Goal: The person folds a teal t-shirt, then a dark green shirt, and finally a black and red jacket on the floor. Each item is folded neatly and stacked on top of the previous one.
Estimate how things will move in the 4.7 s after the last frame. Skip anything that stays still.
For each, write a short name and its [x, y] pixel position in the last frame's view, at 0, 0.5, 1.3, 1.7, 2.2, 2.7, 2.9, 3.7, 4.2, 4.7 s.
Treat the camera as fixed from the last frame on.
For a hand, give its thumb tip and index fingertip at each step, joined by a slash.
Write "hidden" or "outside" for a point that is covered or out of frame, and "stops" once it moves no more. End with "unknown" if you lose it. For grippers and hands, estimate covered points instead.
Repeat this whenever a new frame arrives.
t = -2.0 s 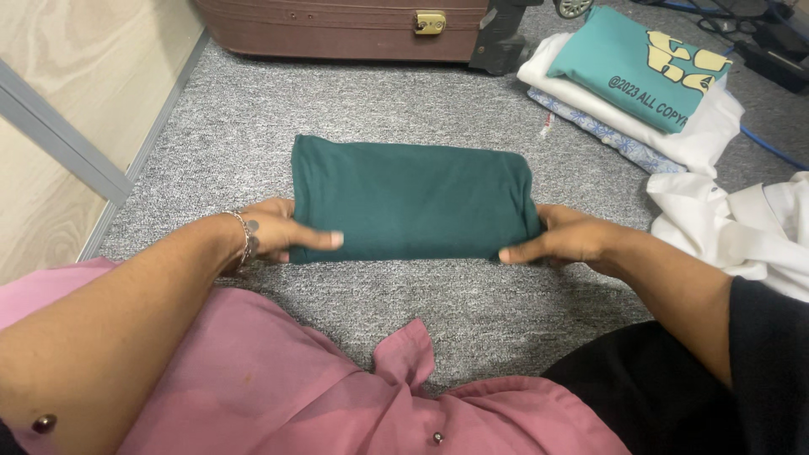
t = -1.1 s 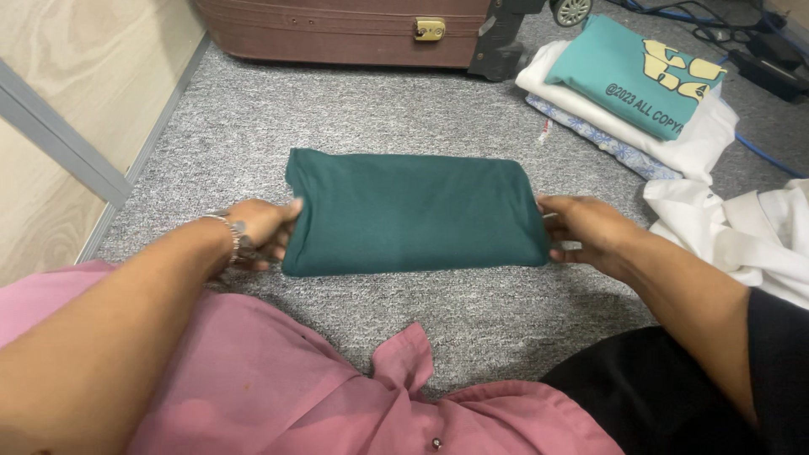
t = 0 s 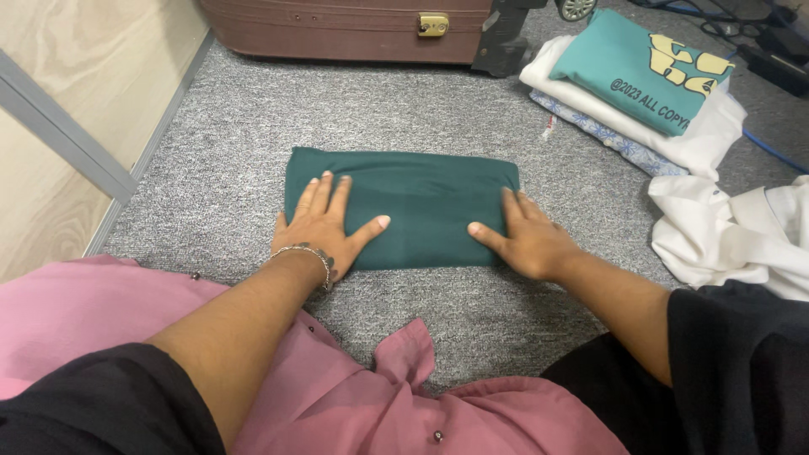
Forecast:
dark green shirt: [407, 211] [413, 207] [433, 208] [432, 246] [426, 251] [426, 244] [420, 225] [430, 220] [431, 230] [429, 235]
left hand: [390, 224]/[345, 177] [336, 200]/[303, 221] [343, 219]/[361, 213] [352, 232]/[368, 230] [317, 173]/[339, 204] [318, 172]/[322, 196] [302, 155]/[315, 179] [339, 192]/[321, 186] [341, 203]/[301, 185] [330, 200]/[296, 180]
right hand: [469, 228]/[510, 189] [502, 215]/[512, 224] [589, 143]/[530, 160] [532, 185]/[533, 169] [525, 193]/[521, 200] [538, 184]/[529, 190] [549, 180]/[533, 185] [531, 201]/[534, 180] [530, 201]/[536, 181] [525, 199]/[545, 177]

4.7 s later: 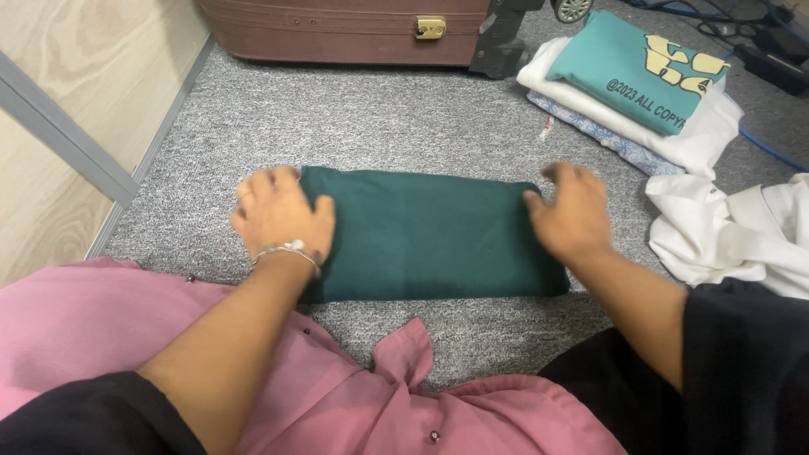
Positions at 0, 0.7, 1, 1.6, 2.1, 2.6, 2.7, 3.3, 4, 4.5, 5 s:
dark green shirt: [427, 236] [427, 236] [427, 236] [427, 236] [427, 236] [427, 236] [427, 236] [427, 236] [427, 236] [427, 236] [433, 219]
left hand: [329, 200]/[295, 179] [411, 213]/[378, 176] [386, 199]/[340, 171] [423, 223]/[421, 183] [403, 202]/[363, 167] [379, 197]/[333, 170] [372, 198]/[325, 173] [392, 171]/[384, 165] [413, 216]/[388, 179] [367, 199]/[313, 175] [367, 207]/[305, 218]
right hand: [525, 198]/[545, 176] [445, 218]/[464, 178] [497, 204]/[533, 181] [425, 216]/[426, 182] [426, 221]/[442, 176] [476, 210]/[516, 179] [485, 212]/[528, 183] [472, 213]/[508, 175] [421, 241]/[435, 192] [476, 210]/[521, 179] [499, 190]/[511, 210]

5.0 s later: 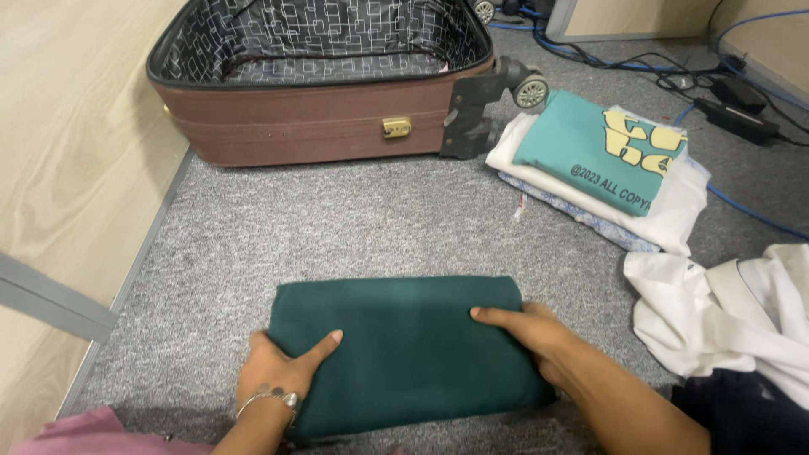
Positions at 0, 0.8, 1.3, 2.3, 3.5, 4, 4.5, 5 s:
dark green shirt: [407, 351] [530, 299] [627, 147] [633, 129] [593, 165] stops
left hand: [341, 338]/[281, 347] [441, 309]/[431, 311] [539, 130]/[529, 114] [544, 116]/[537, 66] [474, 447]/[456, 383] outside/[451, 408] outside/[450, 406] outside/[450, 406]
right hand: [472, 313]/[491, 319] [598, 295]/[605, 304] [717, 157]/[706, 159] [682, 154]/[706, 139] [672, 294]/[673, 299] outside outside outside

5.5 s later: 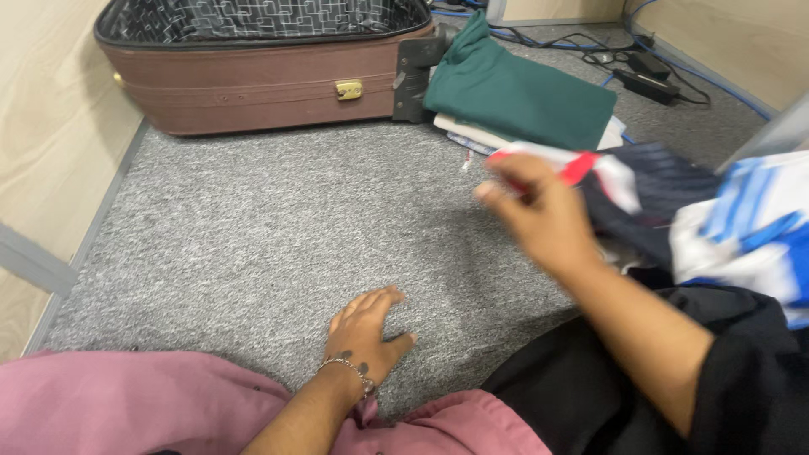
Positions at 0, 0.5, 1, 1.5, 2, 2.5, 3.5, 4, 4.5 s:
black, red and white jersey: [632, 183] [502, 264] [336, 272] [322, 279] [319, 276] [325, 272] [354, 268] [343, 272] [345, 276]
blue and white jersey: [752, 234] [652, 240] [639, 244] [643, 255] [656, 205] [588, 239] stops
left hand: [414, 337]/[403, 292] [382, 279]/[395, 272] [138, 233]/[111, 230] [327, 325]/[319, 263] [327, 322]/[316, 283] [321, 315]/[304, 257] [261, 245]/[222, 216] [263, 251]/[255, 245] [335, 282]/[328, 271]
right hand: [483, 196]/[490, 171] [376, 307]/[364, 294] [433, 301]/[437, 279] [568, 280]/[584, 232] [676, 188]/[684, 196] [577, 212]/[615, 182] [499, 224]/[506, 195] [422, 261]/[421, 234] [376, 274]/[359, 264]

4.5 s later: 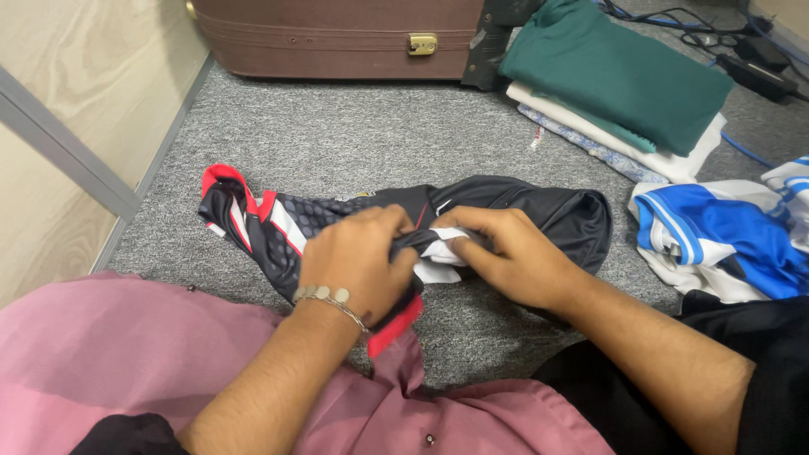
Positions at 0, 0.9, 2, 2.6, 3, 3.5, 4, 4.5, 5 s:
black, red and white jersey: [423, 240] [425, 232] [414, 237] [422, 238] [502, 282] [485, 282] [484, 265] [369, 202] [394, 213]
left hand: [408, 246]/[401, 234] [396, 298]/[402, 295] [307, 209]/[305, 230] [295, 182]/[294, 184] [477, 334]/[492, 302] [426, 267]/[361, 235] [437, 210]/[418, 219] [378, 258]/[343, 252] [388, 311]/[357, 297]
right hand: [452, 243]/[433, 231] [495, 178]/[483, 185] [531, 182]/[519, 175] [573, 199]/[568, 196] [561, 201]/[559, 191] [543, 240]/[556, 241] [510, 188]/[519, 183] [445, 137]/[447, 103] [513, 187]/[504, 179]

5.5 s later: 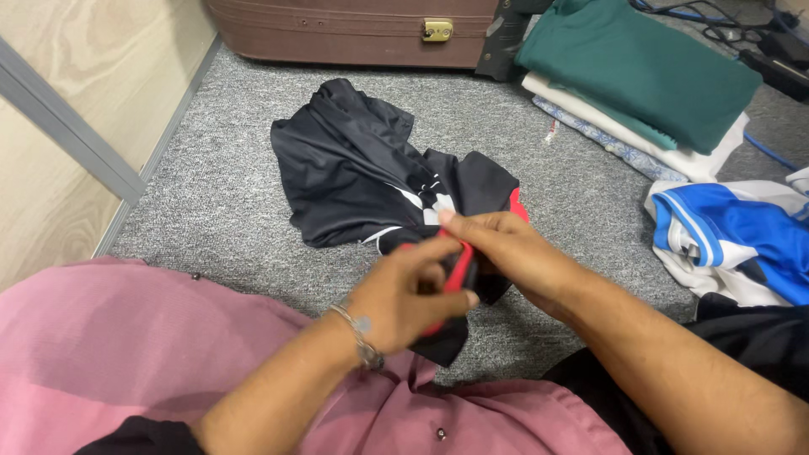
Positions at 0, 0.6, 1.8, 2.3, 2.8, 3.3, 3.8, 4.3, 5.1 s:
black, red and white jersey: [392, 202] [412, 210] [406, 240] [405, 240] [408, 243] [405, 247] [405, 248] [406, 249] [461, 241]
left hand: [469, 306]/[466, 254] [404, 248]/[400, 203] [471, 252]/[454, 234] [469, 270]/[456, 259] [460, 326]/[432, 300] [496, 270]/[490, 258] [486, 253]/[468, 244] [488, 261]/[456, 249] [351, 176]/[346, 168]
right hand: [455, 221]/[444, 250] [501, 216]/[487, 222] [546, 209]/[519, 211] [523, 218]/[513, 185] [541, 255]/[562, 243] [507, 213]/[493, 224] [494, 232]/[477, 221] [487, 266]/[471, 252] [549, 199]/[537, 184]

